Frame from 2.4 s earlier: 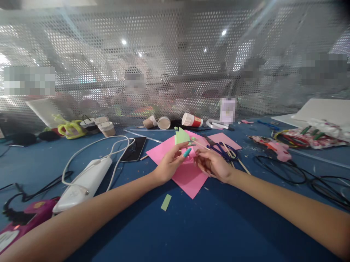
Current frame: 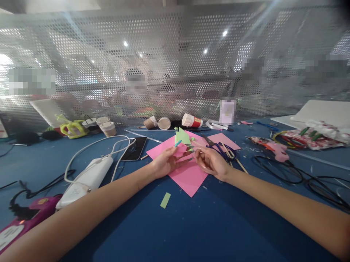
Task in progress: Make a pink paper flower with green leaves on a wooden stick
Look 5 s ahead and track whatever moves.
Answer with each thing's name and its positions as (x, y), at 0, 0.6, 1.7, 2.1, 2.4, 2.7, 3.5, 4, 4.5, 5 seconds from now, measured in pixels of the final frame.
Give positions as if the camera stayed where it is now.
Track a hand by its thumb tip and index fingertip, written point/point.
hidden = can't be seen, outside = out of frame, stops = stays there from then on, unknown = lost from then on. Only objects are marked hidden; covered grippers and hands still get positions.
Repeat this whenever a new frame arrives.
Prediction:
rolled pink paper flower: (180, 150) (183, 149) (187, 155) (187, 154) stops
left hand: (179, 145)/(187, 145) (179, 144)/(193, 148) (192, 164)/(192, 149) (192, 160)/(190, 149) (191, 160)/(190, 146) (189, 159)/(189, 144) (191, 158)/(189, 149) (189, 155)/(186, 149) (187, 152)/(185, 148) (186, 150)/(184, 148)
right hand: (198, 148)/(198, 158) (193, 146)/(190, 155) (191, 153)/(193, 155) (192, 153)/(195, 154) (192, 152)/(198, 155) (193, 151)/(197, 153) (193, 154)/(198, 156) (195, 151)/(198, 153) (193, 153)/(193, 155) (193, 154)/(194, 154)

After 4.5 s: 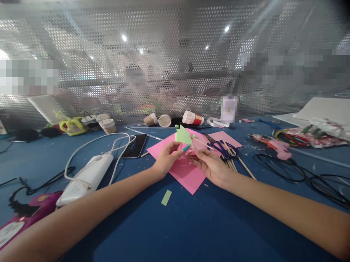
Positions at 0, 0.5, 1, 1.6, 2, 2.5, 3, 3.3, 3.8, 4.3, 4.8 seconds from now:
rolled pink paper flower: (187, 150) (188, 149) (188, 150) (188, 151) (188, 150) (189, 151) (188, 151) (188, 150) (186, 152) (184, 153) (182, 156)
right hand: (194, 151)/(194, 152) (194, 152)/(195, 152) (192, 154)/(192, 155) (198, 155)/(191, 158) (199, 156)/(191, 156) (195, 150)/(195, 152) (194, 150)/(195, 153) (195, 148)/(197, 153) (190, 153)/(190, 158) (190, 156)/(191, 157) (187, 160)/(186, 160)

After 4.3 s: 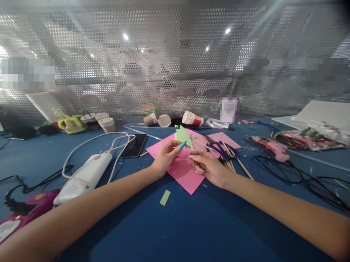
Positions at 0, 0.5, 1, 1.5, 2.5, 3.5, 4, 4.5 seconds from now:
rolled pink paper flower: (184, 154) (182, 157) (185, 153) (186, 151) (185, 151) (185, 152) (187, 156) (180, 147)
left hand: (184, 146)/(183, 146) (183, 144)/(182, 146) (175, 140)/(184, 141) (190, 159)/(185, 139) (191, 159)/(189, 143) (187, 150)/(188, 140) (191, 167)/(189, 138) (185, 151)/(182, 141)
right hand: (189, 156)/(191, 157) (187, 161)/(185, 160) (191, 155)/(192, 157) (197, 148)/(202, 152) (196, 149)/(206, 155) (192, 155)/(192, 157) (193, 151)/(196, 155) (198, 146)/(196, 151)

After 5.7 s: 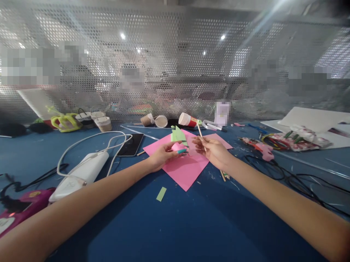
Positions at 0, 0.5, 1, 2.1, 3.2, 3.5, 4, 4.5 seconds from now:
wooden stick with green paper star: (201, 136) (203, 133) (202, 138) (190, 131) (189, 130) (187, 133) (184, 138) (185, 137)
left hand: (182, 152)/(184, 142) (182, 156)/(188, 146) (182, 157)/(183, 145) (182, 158)/(186, 146) (184, 159)/(183, 144) (185, 159)/(183, 150) (184, 159)/(184, 146) (183, 158)/(182, 144)
right hand: (198, 139)/(196, 140) (199, 138)/(197, 136) (195, 141)/(197, 141) (186, 126)/(191, 119) (188, 119)/(196, 117) (186, 123)/(193, 119) (182, 129)/(187, 125) (183, 130)/(184, 123)

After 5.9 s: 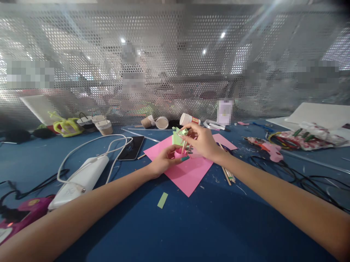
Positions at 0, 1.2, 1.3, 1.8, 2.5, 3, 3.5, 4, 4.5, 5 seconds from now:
wooden stick with green paper star: (184, 143) (181, 146) (181, 146) (180, 148) (183, 139) (188, 134) stops
right hand: (181, 136)/(182, 132) (178, 141)/(180, 138) (178, 141)/(180, 138) (178, 144)/(178, 141) (185, 127)/(185, 124) (193, 120)/(191, 118) (191, 122)/(190, 120) (190, 123)/(189, 121) (193, 121)/(192, 119) (191, 123)/(191, 120)

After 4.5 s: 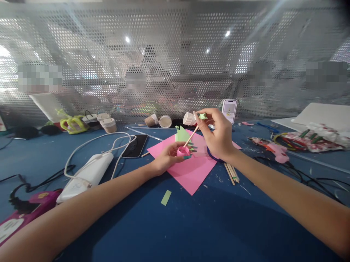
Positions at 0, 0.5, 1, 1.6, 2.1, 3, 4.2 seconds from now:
rolled pink paper flower: (183, 152) (184, 153) (184, 154) (185, 155) (184, 153) (182, 155) (184, 163)
wooden stick with green paper star: (193, 133) (191, 134) (191, 138) (187, 143) (188, 141) (211, 143) (210, 163)
left hand: (188, 158)/(190, 144) (188, 159)/(190, 144) (187, 162)/(191, 147) (186, 162)/(191, 152) (184, 160)/(189, 149) (181, 145)/(186, 147) (186, 154)/(183, 158)
right hand: (198, 119)/(197, 117) (196, 121)/(196, 119) (191, 126)/(191, 124) (184, 135)/(184, 133) (183, 134)/(184, 134) (192, 124)/(195, 131) (188, 162)/(194, 157)

